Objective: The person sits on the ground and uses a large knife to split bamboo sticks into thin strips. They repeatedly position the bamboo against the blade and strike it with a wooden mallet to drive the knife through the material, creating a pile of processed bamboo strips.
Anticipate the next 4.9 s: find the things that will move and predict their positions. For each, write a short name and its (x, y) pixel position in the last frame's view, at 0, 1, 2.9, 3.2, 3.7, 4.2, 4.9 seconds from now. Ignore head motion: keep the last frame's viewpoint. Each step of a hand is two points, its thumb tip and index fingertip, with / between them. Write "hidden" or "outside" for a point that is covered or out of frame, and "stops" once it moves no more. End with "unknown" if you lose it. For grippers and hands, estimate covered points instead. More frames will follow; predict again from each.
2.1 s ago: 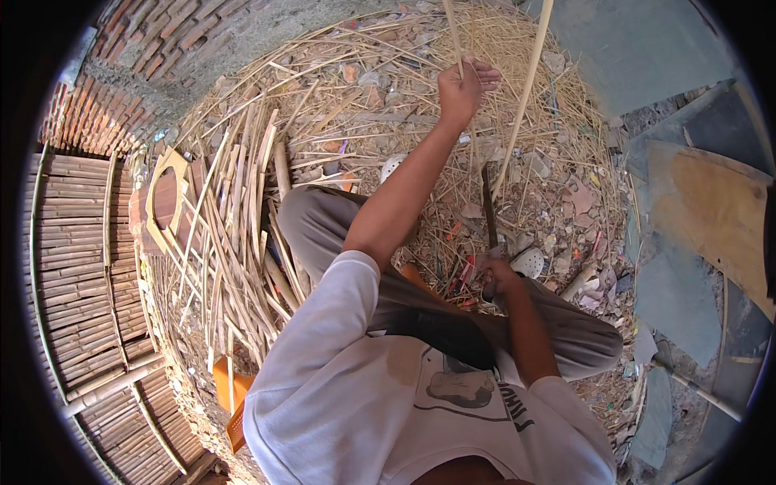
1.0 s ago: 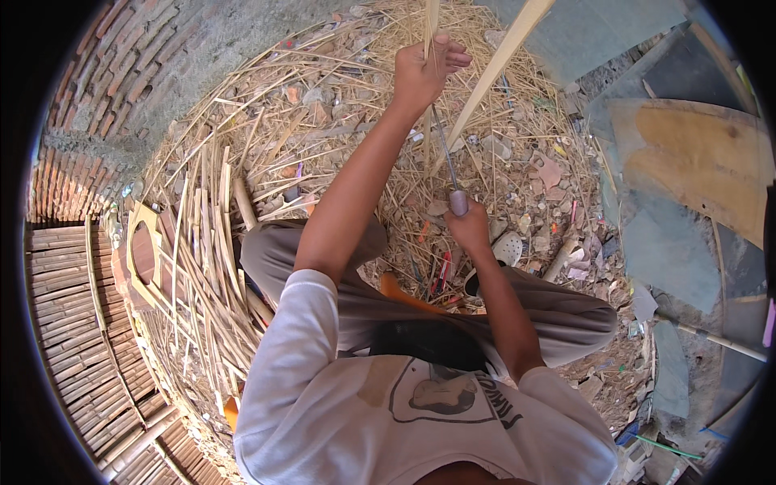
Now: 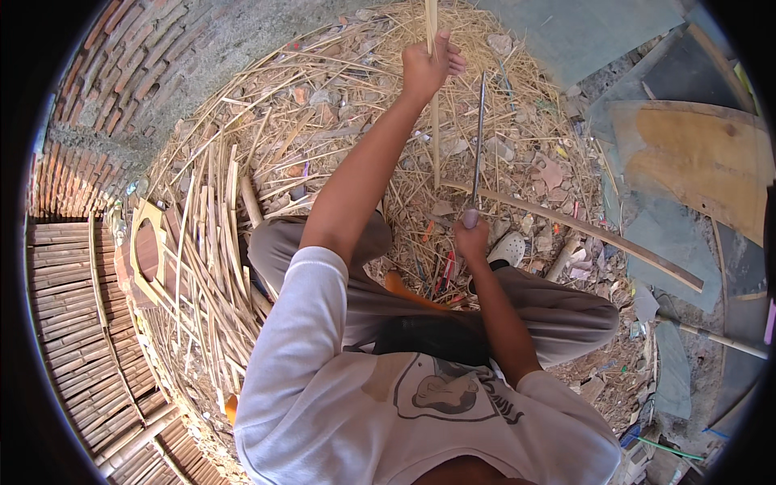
large knife with grey handle: (478, 158) (446, 234) (559, 223) (554, 210) (548, 210) (554, 219) (558, 209)
long pale bamboo strip: (433, 79) (410, 73) (221, 288) stops
long bamboo slat with brown skin: (582, 227) (582, 227) (496, 217) (497, 211) (496, 214) (517, 203) (517, 208)
left hand: (448, 30)/(456, 54) (409, 2)/(423, 28) (501, 212)/(498, 221) (505, 215)/(500, 226) (500, 216)/(499, 223) (531, 207)/(527, 212) (523, 218)/(517, 225)
right hand: (455, 225)/(459, 225) (447, 251)/(450, 254) (549, 266)/(551, 267) (544, 258)/(546, 256) (539, 257)/(542, 254) (544, 259)/(545, 258) (549, 256)/(552, 255)

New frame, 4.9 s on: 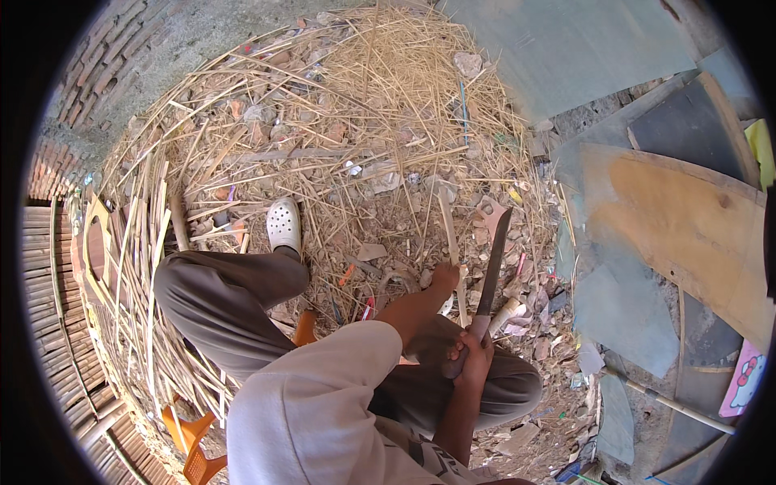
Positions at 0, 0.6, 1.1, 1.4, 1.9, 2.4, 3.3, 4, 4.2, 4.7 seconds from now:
large knife with grey handle: (490, 281) (511, 288) (477, 279) (470, 271) (468, 282) (456, 283) (465, 287) (478, 296) (479, 295) (504, 294)
long bamboo slat with brown skin: (455, 257) (171, 164) hidden hidden hidden hidden hidden hidden hidden hidden
thick bamboo pole: (179, 224) (179, 224) (179, 224) (186, 261) (192, 251) (202, 224) (316, 4) (407, 194) (414, 201) (414, 212)
left hand: (462, 266)/(454, 272) (144, 147)/(153, 140) (150, 326)/(155, 323) (222, 297)/(208, 297) (221, 291)/(215, 291) (229, 291)/(212, 281) (300, 117)/(291, 92) (458, 167)/(444, 149) (481, 167)/(461, 151) (473, 189)/(470, 175)
right hand: (466, 334)/(472, 331) (472, 333)/(481, 327) (457, 322)/(464, 320) (460, 316)/(465, 312) (463, 326)/(467, 324) (454, 323)/(459, 322) (452, 329)/(455, 327) (453, 336)/(455, 337) (454, 334)/(457, 334) (456, 344)/(458, 344)

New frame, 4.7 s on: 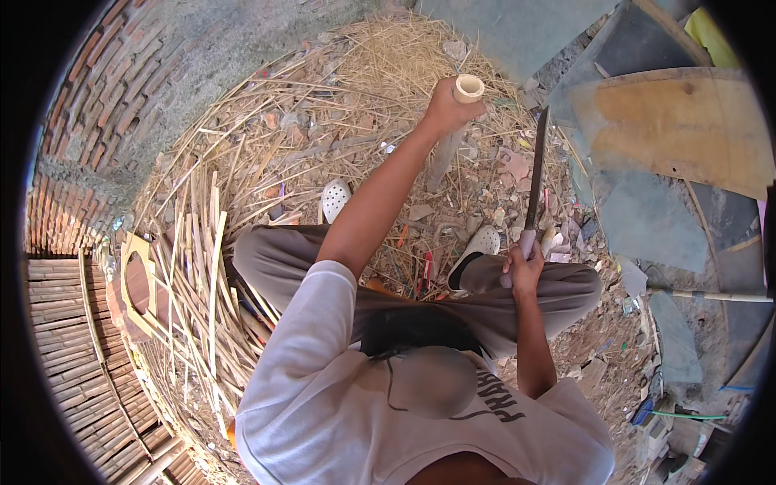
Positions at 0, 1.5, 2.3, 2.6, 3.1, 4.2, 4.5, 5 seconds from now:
large knife with grey handle: (535, 192) (517, 145) (522, 174) (523, 167) (519, 164) (466, 165) (469, 144) (452, 201)
thick bamboo pole: (453, 127) (479, 153) (483, 159) (483, 159) (483, 159) (483, 159) (483, 159) (463, 130)
left hand: (485, 106)/(480, 99) (509, 148)/(507, 136) (570, 129)/(574, 66) (641, 98)/outside (469, 129)/(456, 104) (398, 139)/(400, 137) (434, 120)/(426, 70) (482, 103)/(470, 76)
right hand: (514, 246)/(515, 247) (523, 252)/(527, 248) (523, 260)/(529, 249) (527, 270)/(532, 267) (562, 241)/(568, 239) (525, 204)/(530, 197) (503, 198)/(511, 200) (449, 244)/(454, 248)

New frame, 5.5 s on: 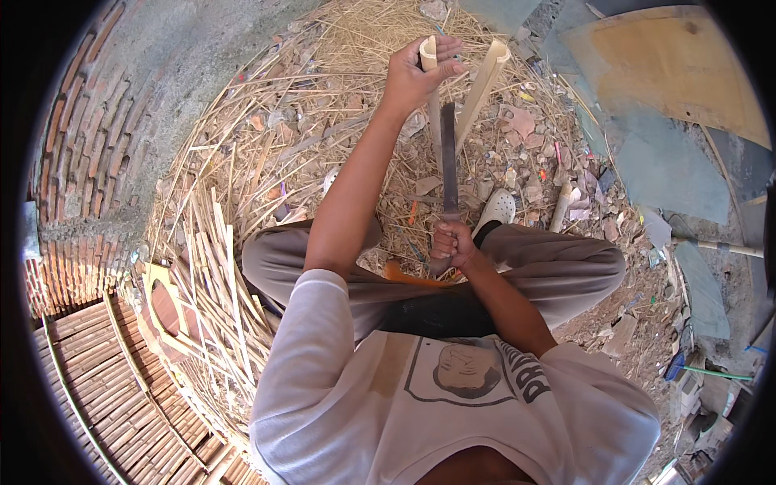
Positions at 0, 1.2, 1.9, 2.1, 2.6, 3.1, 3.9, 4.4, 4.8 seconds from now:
large knife with grey handle: (449, 176) (477, 164) (479, 113) (492, 103) (480, 102) (509, 105) (497, 102) (499, 105) (499, 112)
thick bamboo pole: (434, 107) (388, 88) (465, 113) (468, 109) (454, 108) (475, 110) (473, 111) (481, 116) (474, 118)
left hand: (455, 66)/(447, 40) outside/(387, 4) (423, 45)/(483, 70) (424, 48)/(480, 69) (427, 50)/(468, 65) (464, 48)/(498, 80) (460, 56)/(486, 73) outside (451, 59)/(478, 83)
right hand: (435, 228)/(445, 234) (462, 217)/(466, 220) (479, 230)/(489, 238) (483, 227)/(492, 235) (481, 222)/(487, 226) (499, 222)/(507, 231) (494, 218)/(501, 221) (491, 214)/(500, 218) (488, 232)/(493, 234)

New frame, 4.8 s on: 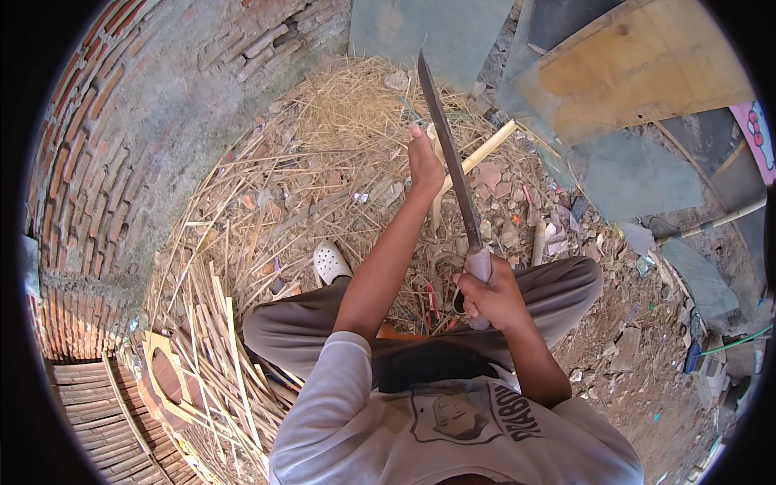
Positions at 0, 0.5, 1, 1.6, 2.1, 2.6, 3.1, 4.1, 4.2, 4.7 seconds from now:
large knife with grey handle: (455, 170) (486, 157) (467, 157) (457, 160) (457, 160) (438, 183) (468, 198) (441, 218) (441, 230) (431, 214)
thick bamboo pole: (436, 179) (439, 166) (440, 167) (440, 168) (442, 180) (432, 186) (432, 186) (410, 189) (416, 195) (410, 182)
left hand: (412, 130)/(440, 147) (418, 126)/(455, 148) stops
right hand: (460, 276)/(465, 277) (476, 277)/(482, 276) (474, 269)/(478, 270) (466, 264)/(472, 262) (467, 264)/(471, 263) (459, 273)/(462, 270) (494, 269)/(499, 266) (450, 281)/(455, 276) (445, 286)/(455, 284) (434, 283)/(437, 280)

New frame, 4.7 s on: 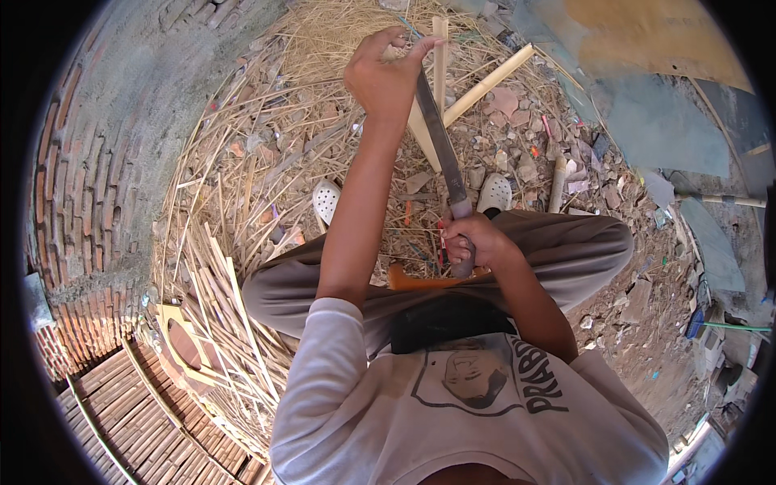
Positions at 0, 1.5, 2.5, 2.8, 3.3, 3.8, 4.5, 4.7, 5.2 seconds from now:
large knife with grey handle: (443, 152) (441, 183) (439, 199) (432, 150) (441, 197) (537, 146) (463, 116) stops
thick bamboo pole: (417, 119) (398, 121) (365, 129) (353, 126) (297, 114) (417, 116) (427, 130) (427, 133) (431, 136)
left hand: (441, 44)/(397, 28) (385, 63)/(394, 63) (330, 57)/(349, 69) (311, 57)/(337, 72) (233, 31)/(282, 24) (375, 52)/(427, 66) (390, 60)/(441, 90) (392, 61)/(443, 91) (398, 66)/(451, 90)
right hand: (447, 232)/(451, 229) (440, 224)/(440, 224) (445, 222)/(449, 222) (441, 211)/(445, 213) (447, 233)/(454, 235) (517, 263)/(529, 258) (477, 256)/(491, 259) (481, 247)/(494, 251) (484, 240)/(493, 241)

